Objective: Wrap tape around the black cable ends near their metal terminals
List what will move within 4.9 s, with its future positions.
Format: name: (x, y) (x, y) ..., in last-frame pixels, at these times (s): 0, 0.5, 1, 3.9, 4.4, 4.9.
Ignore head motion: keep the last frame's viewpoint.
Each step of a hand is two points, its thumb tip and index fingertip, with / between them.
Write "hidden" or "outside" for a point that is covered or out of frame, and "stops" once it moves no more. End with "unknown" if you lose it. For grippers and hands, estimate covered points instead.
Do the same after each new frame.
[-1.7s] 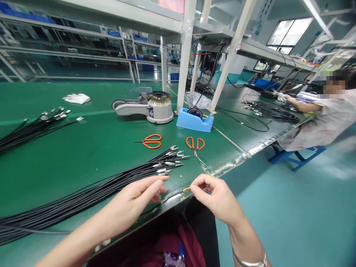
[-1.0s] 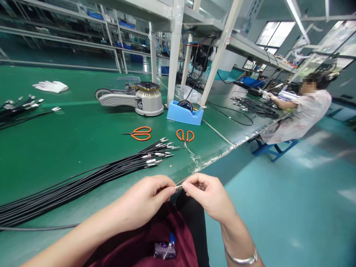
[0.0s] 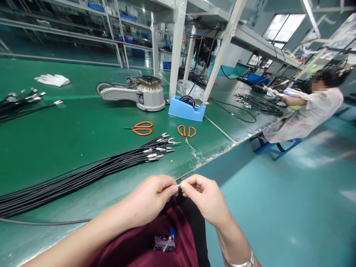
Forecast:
black cable with metal terminal: (179, 186) (172, 210) (166, 205) stops
black cable with metal terminal: hidden hidden (148, 155) hidden (133, 148) (130, 148)
left hand: (179, 186)/(174, 200) (157, 187)/(162, 190) (146, 158)/(148, 159) unknown
right hand: (182, 184)/(182, 191) (182, 208)/(184, 212) (165, 161)/(163, 166) (140, 84)/(140, 87) (138, 150)/(138, 155) (131, 151)/(133, 157)

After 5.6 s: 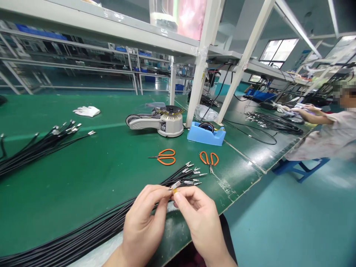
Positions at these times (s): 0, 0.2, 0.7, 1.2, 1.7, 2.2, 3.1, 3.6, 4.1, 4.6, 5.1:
black cable with metal terminal: (172, 188) (172, 188) (173, 188) (174, 186) (174, 187) (176, 187) (181, 205) (182, 199) (183, 198) (185, 195) (183, 195)
piece of yellow tape: (175, 191) (175, 190) (176, 189) (175, 188) (175, 187) (176, 187) (182, 204) (183, 199) stops
left hand: (166, 199)/(173, 198) (166, 199)/(174, 198) (168, 198)/(177, 195) (169, 194)/(174, 184) (172, 192)/(173, 198) (175, 189)/(173, 203) (182, 208)/(177, 223) (184, 199)/(178, 214) (188, 203)/(184, 216) (189, 200)/(188, 209) (183, 196)/(183, 197)
right hand: (175, 195)/(174, 198) (176, 194)/(175, 198) (176, 192)/(175, 198) (177, 191)/(174, 195) (176, 191)/(175, 194) (177, 190)/(175, 193) (185, 205)/(180, 201) (186, 192)/(188, 196) (185, 197)/(189, 204) (185, 194)/(190, 199) (188, 193)/(192, 199)

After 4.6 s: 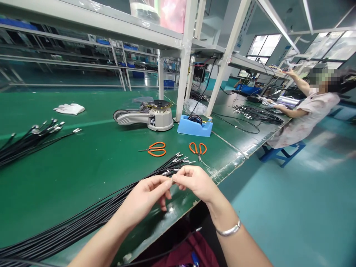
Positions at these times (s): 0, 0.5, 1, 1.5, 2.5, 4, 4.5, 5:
black cable with metal terminal: (172, 179) (171, 179) (174, 186) (183, 188) (182, 225) hidden hidden hidden
piece of yellow tape: (171, 182) (172, 182) (177, 183) (182, 189) hidden hidden hidden hidden
left hand: (175, 182)/(175, 191) (169, 179)/(171, 182) (163, 198)/(163, 207) (182, 189)/(180, 204) (174, 192)/(173, 200) unknown
right hand: (172, 177)/(177, 182) (175, 177)/(179, 183) (181, 178)/(183, 184) (184, 185)/(186, 190) (192, 224)/(192, 231) (169, 118)/(168, 122) (158, 108)/(158, 110) (164, 126)/(163, 129)

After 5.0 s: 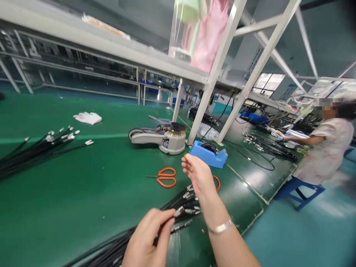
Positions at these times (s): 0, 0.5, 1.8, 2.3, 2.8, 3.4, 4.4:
black cable with metal terminal: hidden (181, 218) (183, 221) (186, 224) (187, 223) (187, 224) (184, 224)
piece of yellow tape: hidden (185, 222) (190, 231) (189, 232) (189, 233) (190, 233) (185, 225)
right hand: (185, 156)/(183, 160) (186, 223)/(183, 228) (197, 234)/(186, 233) (195, 235)/(183, 234) (196, 233)/(183, 233) (195, 232)/(183, 233) (189, 228)/(183, 232)

